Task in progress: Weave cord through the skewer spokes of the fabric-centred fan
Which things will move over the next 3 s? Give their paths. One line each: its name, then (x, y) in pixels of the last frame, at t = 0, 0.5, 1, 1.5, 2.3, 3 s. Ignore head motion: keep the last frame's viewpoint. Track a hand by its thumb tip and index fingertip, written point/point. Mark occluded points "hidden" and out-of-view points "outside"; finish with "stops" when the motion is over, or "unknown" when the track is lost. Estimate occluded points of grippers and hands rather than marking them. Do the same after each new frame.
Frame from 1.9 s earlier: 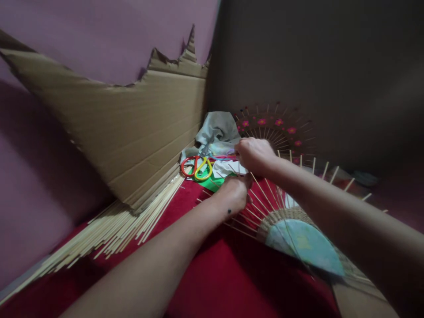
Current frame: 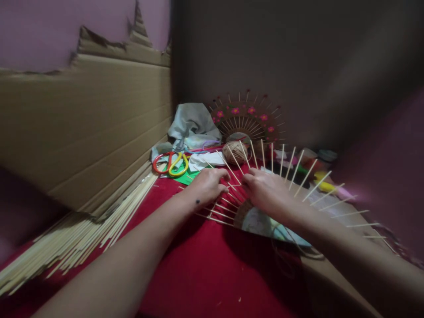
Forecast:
tan jute cord: (276, 231) (279, 227) (279, 228) (279, 228) (278, 261) (277, 261)
left hand: (227, 188)/(229, 183) (228, 189)/(230, 183) (228, 189)/(231, 183) (229, 190)/(231, 183) (230, 170)/(233, 165) (242, 182)/(239, 185)
right hand: (245, 184)/(247, 189) (247, 177)/(246, 181) (244, 176)/(244, 179) (249, 178)/(243, 178) (265, 203)/(259, 205) (267, 191)/(264, 195)

